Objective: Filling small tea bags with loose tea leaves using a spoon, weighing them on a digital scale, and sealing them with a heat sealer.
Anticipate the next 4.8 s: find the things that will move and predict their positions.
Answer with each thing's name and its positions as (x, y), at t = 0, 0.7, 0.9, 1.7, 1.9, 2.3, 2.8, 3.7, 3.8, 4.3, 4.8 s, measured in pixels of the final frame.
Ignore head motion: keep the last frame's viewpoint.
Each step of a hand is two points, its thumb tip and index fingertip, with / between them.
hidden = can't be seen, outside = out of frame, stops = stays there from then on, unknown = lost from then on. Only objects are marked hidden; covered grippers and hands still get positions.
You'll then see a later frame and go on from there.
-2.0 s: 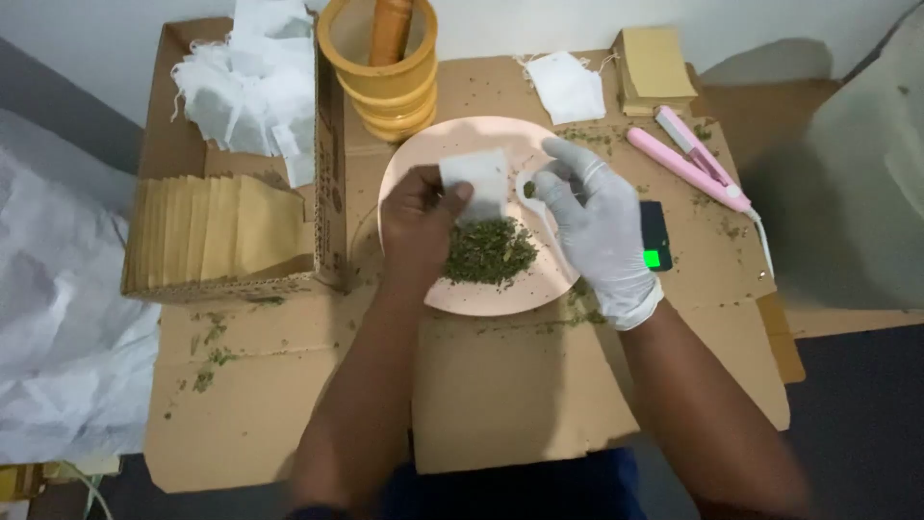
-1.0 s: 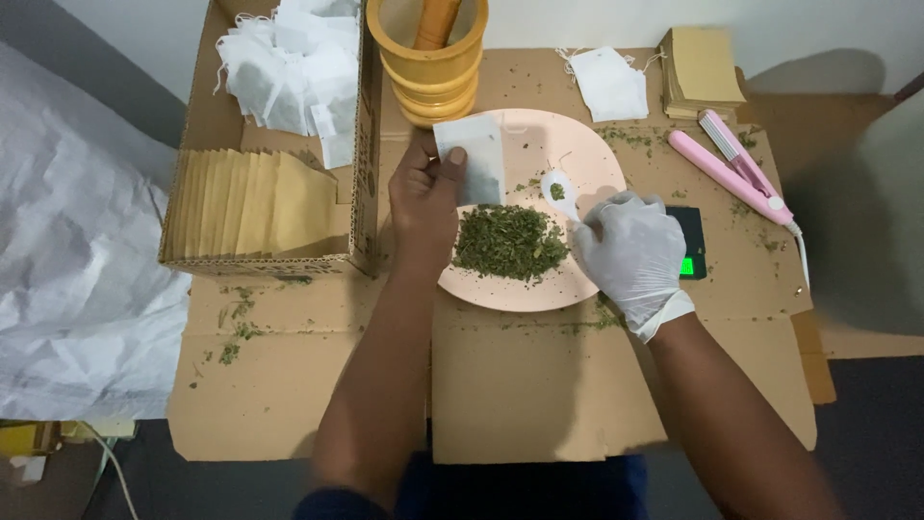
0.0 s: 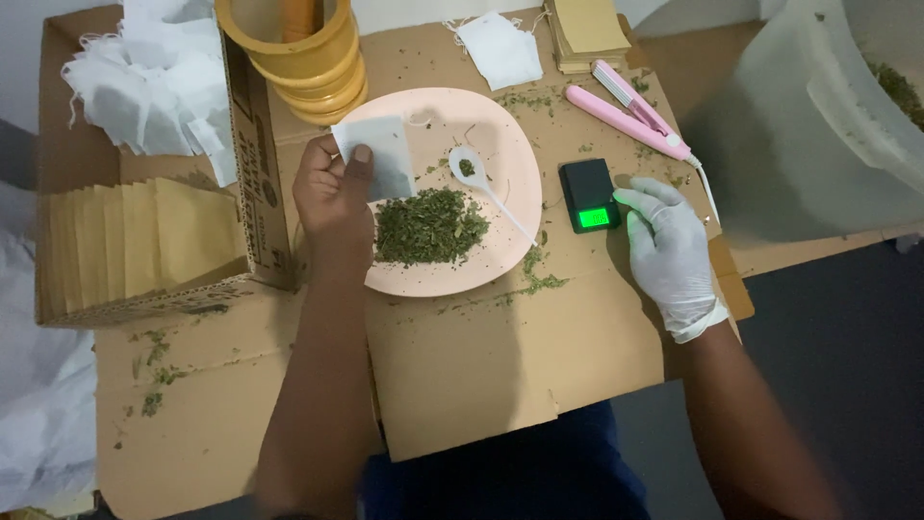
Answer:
black digital pocket scale: (589, 195) (589, 195) (586, 196) (604, 181) (638, 158) (619, 182) (586, 193) stops
right hand: (632, 215)/(619, 195) (624, 207)/(600, 187) (616, 189)/(603, 168) (596, 168)/(591, 66) (654, 134)/(666, 93) (621, 162)/(648, 115) (569, 172)/(568, 97) (626, 179)/(592, 168) (627, 178)/(590, 170) (619, 170)/(584, 171) (616, 169)/(583, 172)

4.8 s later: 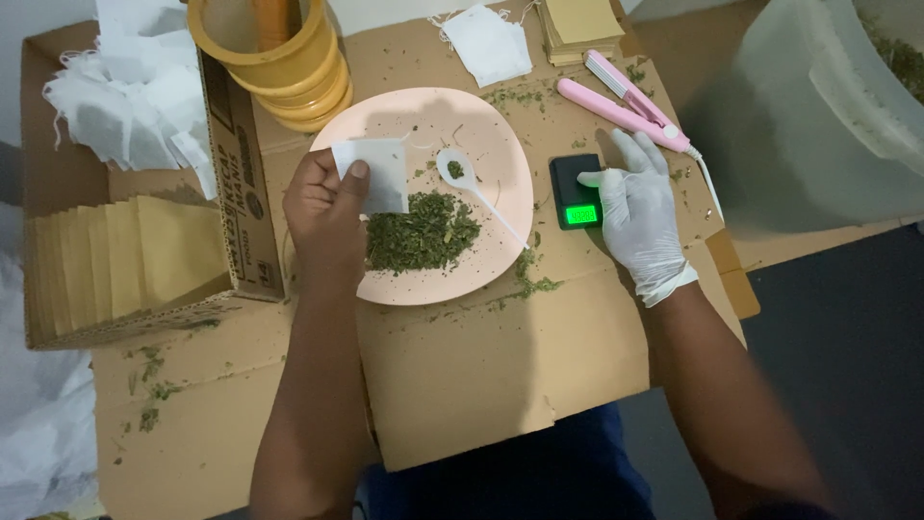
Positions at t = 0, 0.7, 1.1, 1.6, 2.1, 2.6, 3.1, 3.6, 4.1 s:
white tea bag: (372, 175) (369, 176) (367, 176) (367, 175) (367, 174) (369, 173) (365, 173) (367, 173) (409, 187)
left hand: (352, 161)/(356, 160) (347, 165)/(354, 164) (343, 164)/(349, 162) (345, 163)/(351, 162) (342, 164)/(349, 162) (347, 159)/(355, 161) (343, 164)/(349, 162) (344, 159)/(349, 159) (388, 170)/(393, 171)
right hand: (611, 167)/(578, 171) (609, 170)/(581, 170) (570, 218)/(611, 147) (566, 228)/(610, 151) (572, 228)/(620, 149) (656, 170)/(633, 144) (659, 181)/(616, 185) (643, 176)/(616, 194) (501, 217)/(514, 174)

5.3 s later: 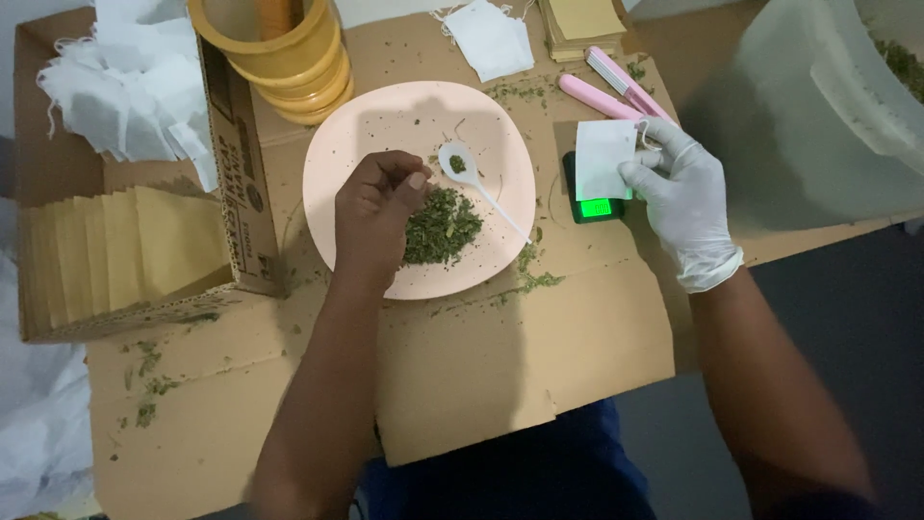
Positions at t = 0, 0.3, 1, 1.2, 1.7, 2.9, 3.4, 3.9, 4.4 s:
right hand: (624, 165)/(641, 121) (623, 157)/(638, 114) (637, 152)/(644, 119) (661, 153)/(673, 123) (678, 153)/(692, 125) (678, 156)/(690, 126) (676, 157)/(688, 126) (643, 122)/(635, 94) (608, 125)/(598, 126)

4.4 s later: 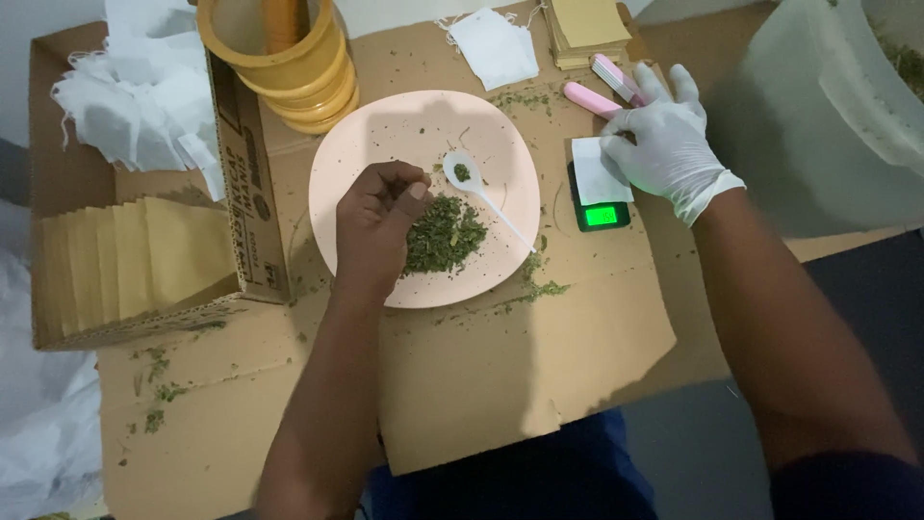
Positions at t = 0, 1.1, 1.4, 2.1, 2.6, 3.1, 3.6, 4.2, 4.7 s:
white tea bag: (601, 170) (459, 214) (450, 209) (453, 200) (436, 198) stops
left hand: (420, 189)/(418, 177) (448, 206)/(442, 207) (433, 196)/(435, 193) (432, 189)/(442, 178) (414, 180)/(425, 177) stops
right hand: (614, 132)/(604, 133) (487, 200)/(487, 166) (500, 213)/(489, 182) (445, 280)/(435, 255) (611, 198)/(600, 179) (638, 196)/(607, 179) (634, 195)/(603, 186) (632, 196)/(603, 185) (634, 198)/(638, 164)

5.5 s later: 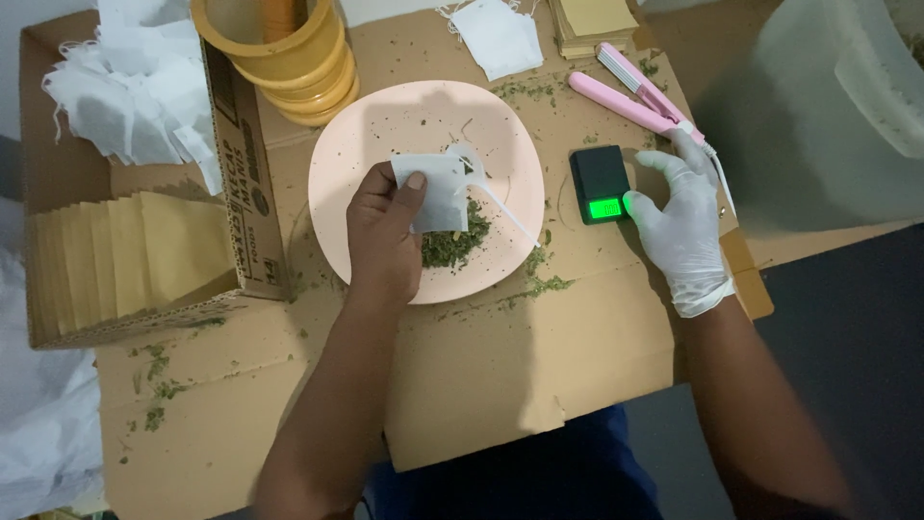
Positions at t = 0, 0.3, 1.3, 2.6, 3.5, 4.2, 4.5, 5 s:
white tea bag: (433, 192) (436, 192) (541, 165) (603, 159) stops
left hand: (414, 172)/(423, 168) (413, 176)/(423, 173) (424, 179)/(424, 158) (431, 183)/(431, 162) stops
right hand: (629, 192)/(639, 153) (630, 183)/(638, 155) (565, 193)/(583, 124) (653, 158)/(662, 119) (673, 163)/(682, 127) stops

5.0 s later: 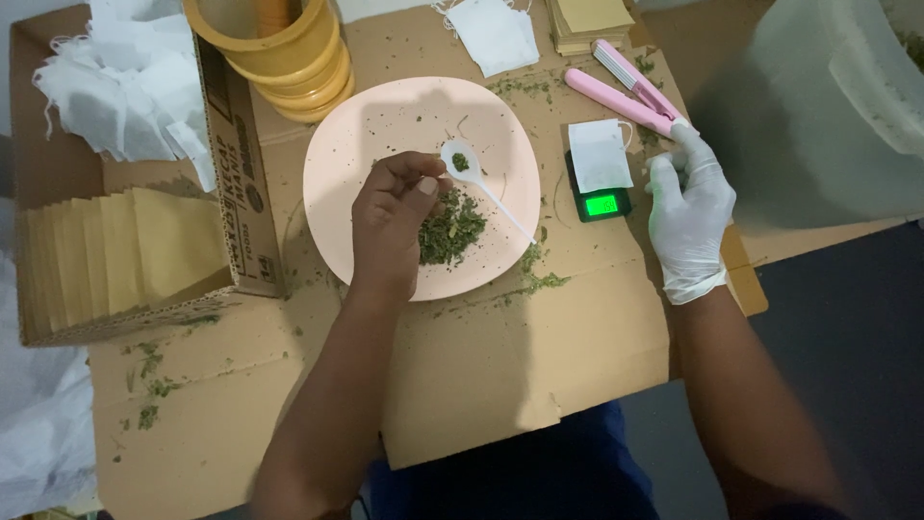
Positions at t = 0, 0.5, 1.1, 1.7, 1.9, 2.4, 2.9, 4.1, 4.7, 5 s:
white tea bag: (599, 156) (599, 156) (601, 161) (441, 177) (394, 183) (360, 172) (353, 170) (396, 185) (398, 158) (407, 154)
white plastic spoon: (485, 188) (485, 188) (485, 188) (485, 188) (484, 187) (481, 187) (484, 191) (455, 155) (475, 146) (474, 145)
left hand: (428, 179)/(432, 163) (425, 180)/(429, 168) (416, 175)/(416, 162) (436, 194)/(415, 146) (405, 181)/(388, 158) (330, 156)/(342, 161) (330, 153)/(345, 147) (375, 174)/(389, 164) (404, 200)/(380, 136) (401, 195)/(375, 137)
right hand: (666, 162)/(674, 124) (625, 124)/(580, 78) (617, 115)/(571, 97) (471, 142)/(431, 86) (418, 149)/(387, 95) (480, 200)/(494, 176) (499, 201)/(509, 196) (542, 126)/(499, 170) (505, 148)/(495, 141) (505, 138)/(489, 141)

